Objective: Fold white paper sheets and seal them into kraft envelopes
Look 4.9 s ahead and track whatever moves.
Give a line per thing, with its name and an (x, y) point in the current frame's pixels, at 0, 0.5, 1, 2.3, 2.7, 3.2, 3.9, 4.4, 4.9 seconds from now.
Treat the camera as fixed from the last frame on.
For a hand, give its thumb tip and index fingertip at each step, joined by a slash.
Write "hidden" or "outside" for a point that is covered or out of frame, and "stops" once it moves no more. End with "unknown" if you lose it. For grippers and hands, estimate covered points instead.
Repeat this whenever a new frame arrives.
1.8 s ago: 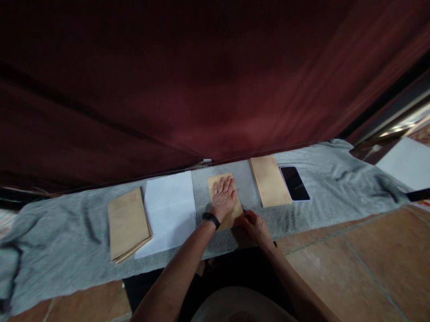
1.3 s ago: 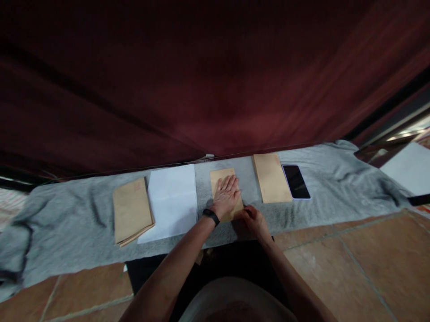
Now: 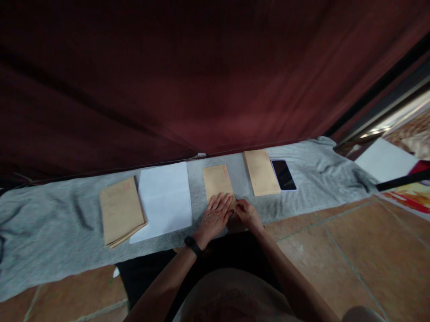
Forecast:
kraft envelope: (219, 190) (219, 188) (223, 182) (262, 171) stops
left hand: (231, 213)/(234, 199) (228, 227)/(232, 211) (225, 224)/(227, 210) stops
right hand: (236, 207)/(233, 206) (237, 209)/(236, 209) (246, 200)/(245, 201) (280, 185)/(282, 189) (279, 186)/(280, 187) (277, 190)/(278, 188) (240, 182)/(242, 176) (239, 176)/(242, 172) (234, 187)/(232, 182)

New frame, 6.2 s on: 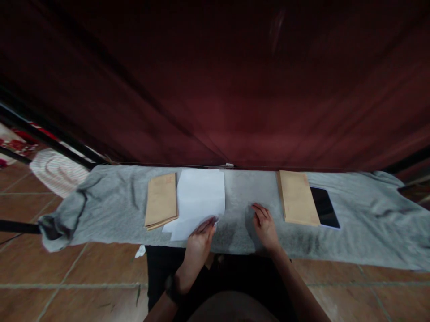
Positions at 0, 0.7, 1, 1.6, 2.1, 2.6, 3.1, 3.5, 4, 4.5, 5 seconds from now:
white paper sheet: (200, 202) (254, 214) (251, 211) (249, 209) (247, 210) (246, 214) (246, 216) (245, 213) (244, 206) (243, 203) (242, 199)
left hand: (216, 230)/(218, 221) (225, 220)/(228, 212) (221, 220)/(224, 212) (228, 220)/(229, 208) (224, 225)/(224, 213) (215, 237)/(228, 231) (221, 245)/(230, 242) (223, 226)/(224, 231) (222, 215)/(221, 221) (222, 208)/(219, 210) (223, 200)/(220, 202)
right hand: (255, 216)/(250, 208) (269, 217)/(267, 216) (264, 212)/(264, 209) (268, 212)/(268, 203) (262, 242)/(258, 225) (272, 249)/(261, 242) (270, 246)/(265, 243) (270, 226)/(269, 228) (265, 215)/(266, 216) (264, 207)/(266, 207) (262, 198)/(266, 198)

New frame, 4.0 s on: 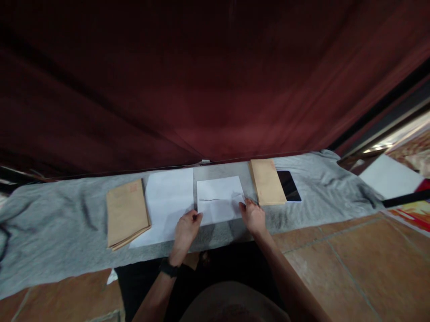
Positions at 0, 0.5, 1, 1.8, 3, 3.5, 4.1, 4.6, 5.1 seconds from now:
left hand: (200, 214)/(199, 220) (199, 208)/(196, 210) (199, 199)/(196, 201) (199, 193)/(196, 195) (202, 191)/(199, 187) (220, 198)/(219, 187) (220, 200)/(220, 186) (219, 198)/(217, 186) (211, 199)/(203, 189)
right hand: (241, 205)/(243, 205) (239, 198)/(242, 197) (237, 189)/(241, 189) (237, 184)/(241, 183) (221, 197)/(223, 186) (224, 195)/(223, 186) (216, 191)/(214, 184) (228, 192)/(230, 181) (231, 192)/(234, 182)

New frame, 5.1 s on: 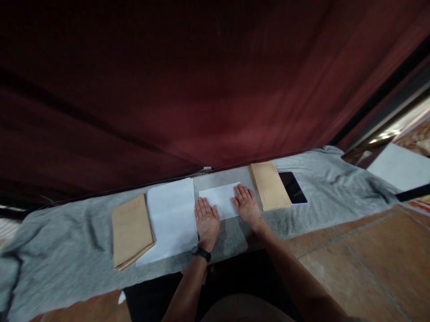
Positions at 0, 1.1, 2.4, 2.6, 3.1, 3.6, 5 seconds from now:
left hand: (214, 209)/(204, 199) (220, 201)/(211, 193) unknown

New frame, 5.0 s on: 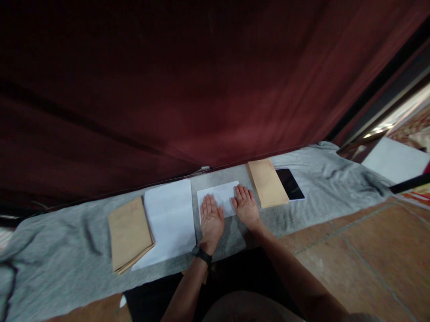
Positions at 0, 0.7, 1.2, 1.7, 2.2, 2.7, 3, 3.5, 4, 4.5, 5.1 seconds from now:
white paper sheet: (221, 200) (222, 200) (221, 200) (222, 201) (221, 201) (221, 201) (222, 201) (230, 192) (227, 212) stops
left hand: (221, 208)/(212, 197) (214, 199)/(205, 190) (224, 214)/(218, 201) (221, 218)/(219, 204) (225, 216)/(218, 203) (224, 216)/(219, 204) (224, 217)/(220, 205) (213, 222)/(212, 210) (221, 220)/(219, 214) (219, 224)/(217, 217) (215, 222)/(215, 212)
right hand: (234, 200)/(236, 188) (234, 199)/(236, 188) (234, 200)/(236, 188) (224, 210)/(223, 199) (234, 209)/(237, 196) (242, 199)/(243, 196) (242, 198)/(242, 198) (242, 202)/(242, 200) (228, 234)/(229, 233) (230, 226)/(225, 222) (231, 223)/(226, 210)

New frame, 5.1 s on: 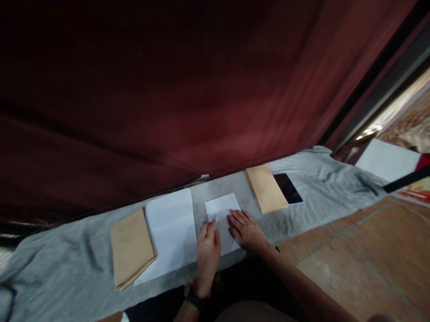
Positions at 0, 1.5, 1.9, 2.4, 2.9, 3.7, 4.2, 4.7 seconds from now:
white paper sheet: (225, 221) (224, 221) (226, 221) (226, 222) (227, 225) (229, 229) (227, 227) (218, 219)
left hand: (217, 231)/(216, 220) (219, 255)/(224, 234) (220, 255)/(226, 235) (216, 249)/(224, 243) (215, 254)/(223, 251) (218, 230)/(216, 216) (220, 239)/(222, 233) (208, 234)/(206, 238)
right hand: (232, 230)/(227, 218) (232, 230)/(227, 218) (238, 241)/(232, 229) (245, 243)/(237, 238) (249, 242)/(242, 238) (257, 245)/(241, 237) (248, 225)/(239, 220) (245, 204)/(244, 203)

